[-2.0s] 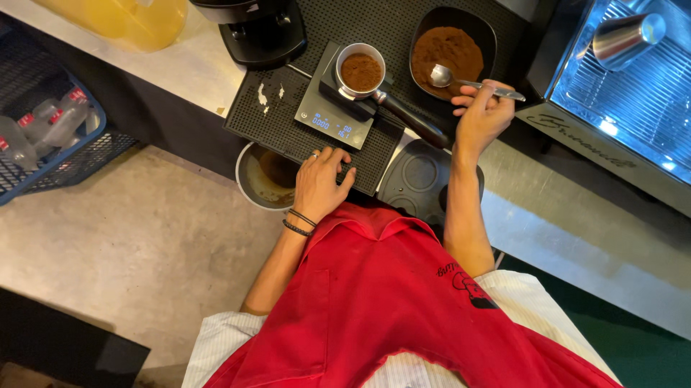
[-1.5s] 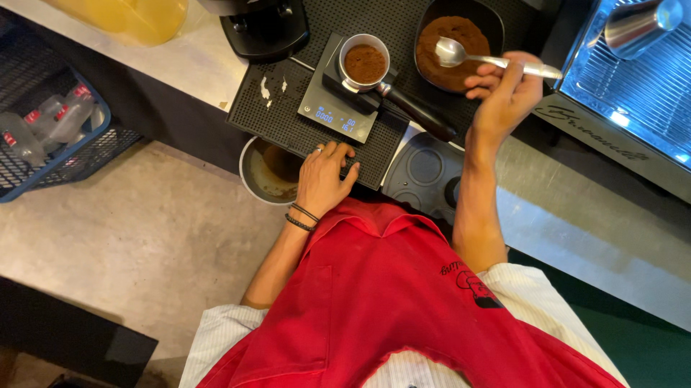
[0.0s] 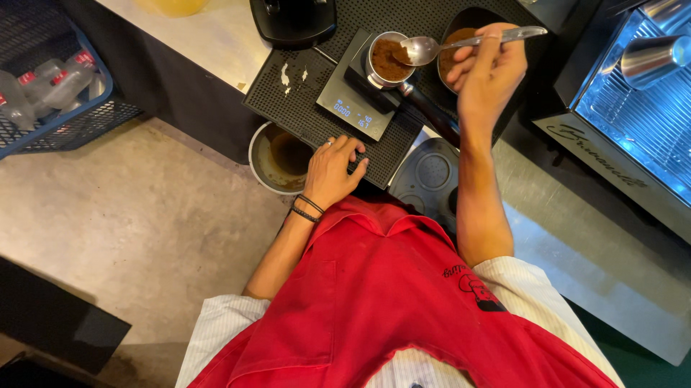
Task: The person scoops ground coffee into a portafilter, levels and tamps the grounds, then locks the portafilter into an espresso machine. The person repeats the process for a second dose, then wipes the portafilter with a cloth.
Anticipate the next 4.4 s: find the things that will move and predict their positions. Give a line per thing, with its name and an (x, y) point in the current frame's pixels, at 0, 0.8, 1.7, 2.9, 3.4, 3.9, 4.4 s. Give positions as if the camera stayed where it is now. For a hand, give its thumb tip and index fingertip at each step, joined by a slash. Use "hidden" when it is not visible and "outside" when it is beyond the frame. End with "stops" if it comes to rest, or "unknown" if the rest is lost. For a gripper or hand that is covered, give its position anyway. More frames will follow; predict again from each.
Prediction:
metal spoon: (471, 42) (513, 59) (459, 31) (485, 87) stops
portafilter with black handle: (413, 97) (413, 97) (413, 97) (415, 96) (438, 132) (404, 233) (391, 229)
metal dosing funnel ring: (391, 57) (391, 57) (391, 57) (391, 57) (444, 87) (423, 200) (432, 217)
left hand: (365, 161)/(361, 155) (365, 161)/(361, 155) (364, 160)/(360, 155) (369, 163)/(364, 156) (398, 181)/(399, 184) (413, 235)/(409, 250) (397, 230)/(391, 242)
right hand: (494, 31)/(477, 36) (525, 68)/(513, 61) (484, 18)/(465, 26) (437, 111)/(446, 100) (429, 160)/(430, 176) (399, 260)/(398, 239) (408, 227)/(440, 195)

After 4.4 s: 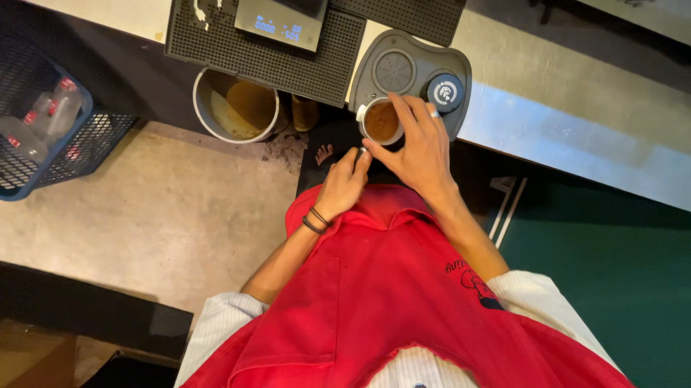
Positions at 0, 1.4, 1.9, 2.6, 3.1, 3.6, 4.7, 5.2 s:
portafilter with black handle: (364, 155) (363, 151) (361, 151) (361, 149) (365, 145) (254, 53) outside outside
metal dosing funnel ring: (383, 120) (402, 68) stops
round black coffee leveler with white logo: (445, 93) (424, 107) (384, 119) (386, 120) (440, 87) (447, 87) stops
left hand: (365, 152)/(366, 168) (362, 150)/(366, 164) (362, 150)/(366, 164) (362, 149)/(365, 162) (363, 150)/(367, 165) (256, 54)/(279, 67) outside outside
right hand: (366, 141)/(389, 95) (400, 124)/(415, 79) (380, 148)/(368, 103) (364, 130)/(386, 102) (426, 103)/(440, 64) (345, 105)/(342, 94) (277, 74)/(273, 65) (308, 83)/(302, 67)

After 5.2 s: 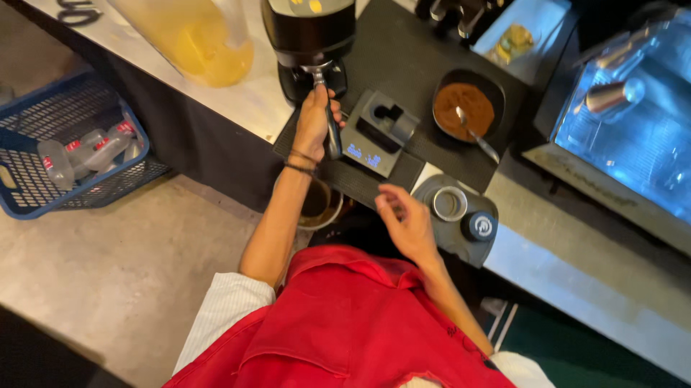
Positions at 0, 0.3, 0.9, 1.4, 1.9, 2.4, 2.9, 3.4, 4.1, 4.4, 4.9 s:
portafilter with black handle: (322, 92) (424, 200) (538, 273) (616, 286) (599, 293) outside outside outside stops
left hand: (322, 88)/(336, 97) (420, 202)/(425, 203) (631, 332)/(604, 307) (636, 254)/(625, 263) (652, 301)/(652, 280) (623, 224)/(608, 231) outside outside outside outside outside
right hand: (381, 202)/(378, 189) (415, 222)/(407, 215) (536, 307)/(535, 322) (595, 298)/(590, 289) (585, 307)/(581, 304) outside outside outside outside outside outside

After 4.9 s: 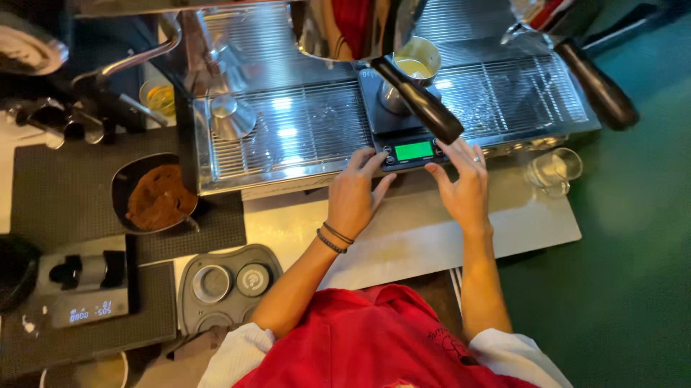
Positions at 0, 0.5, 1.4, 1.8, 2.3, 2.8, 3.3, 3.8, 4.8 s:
black scale with green display: (403, 119) (336, 128) stops
steel pitcher: (408, 73) (327, 92) (333, 92) (333, 92) (333, 92) (333, 92) (333, 92) hidden hidden
portafilter with black handle: (572, 54) (572, 54) (572, 54) (577, 57) (487, 41) (486, 115) (420, 203) (123, 380) outside
left hand: (393, 177)/(387, 156) (327, 187)/(313, 168) (408, 198)/(403, 186) (502, 154)/(495, 145) (441, 173)/(440, 157) (447, 185)/(439, 173) (344, 244)/(340, 234) (168, 387)/(169, 386) (200, 330)/(199, 328)
right hand: (424, 167)/(437, 143) (357, 179)/(369, 155) (583, 143)/(560, 134) (574, 73)/(554, 79) (461, 49)/(451, 42) (463, 132)/(453, 129) (408, 235)/(398, 225) outside/(150, 383) outside/(110, 386)

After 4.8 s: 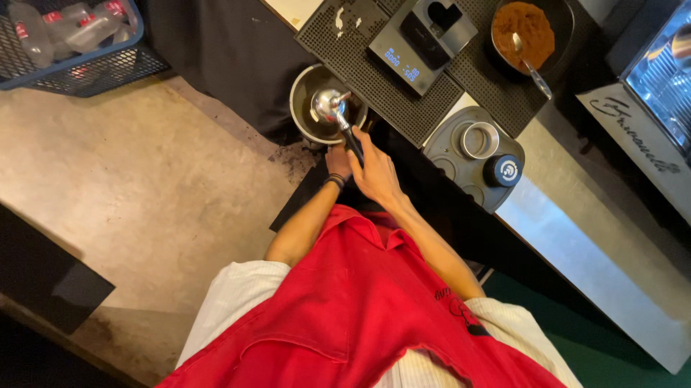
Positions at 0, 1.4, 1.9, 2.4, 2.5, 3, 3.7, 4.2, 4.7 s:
portafilter with black handle: (344, 126) (392, 208) (382, 174) (381, 176) (378, 175) (388, 182) (380, 173) (388, 182) (387, 177)
left hand: (353, 149)/(350, 145) (369, 176)/(375, 166) (356, 178)/(365, 158) (362, 166)/(365, 163) (361, 153)/(361, 162) (364, 169)/(379, 153) (359, 157)/(361, 162) (359, 156)/(354, 149) (367, 167)/(374, 161)
right hand: (351, 152)/(352, 128) (394, 200)/(387, 192) (385, 183)/(380, 174) (383, 186)/(379, 175) (385, 188)/(382, 175) (393, 185)/(387, 175) (385, 187)/(384, 173) (397, 191)/(390, 182) (394, 187)/(391, 174)

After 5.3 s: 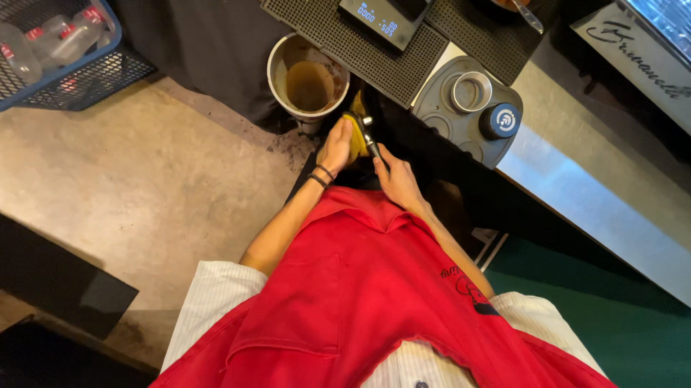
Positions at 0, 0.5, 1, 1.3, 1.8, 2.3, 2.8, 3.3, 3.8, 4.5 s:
portafilter with black handle: (371, 145) (392, 152) (385, 155) (383, 152) (380, 150) (380, 153) (380, 153) (375, 153) (388, 158) (386, 162)
left hand: (351, 121)/(348, 120) (331, 123)/(336, 124) (352, 143)/(368, 126) (355, 142)/(355, 139) (349, 135)/(358, 139) (339, 133)/(341, 139) (361, 149)/(366, 136) (352, 132)/(351, 128) (336, 129)/(333, 128) (345, 152)/(344, 143)
right hand: (376, 161)/(374, 144) (398, 161)/(391, 153) (392, 165)/(386, 153) (392, 163)/(385, 153) (388, 159)/(379, 151) (389, 164)/(382, 152) (387, 164)/(380, 152) (380, 164)/(376, 150) (392, 169)/(388, 157) (388, 175)/(383, 170)

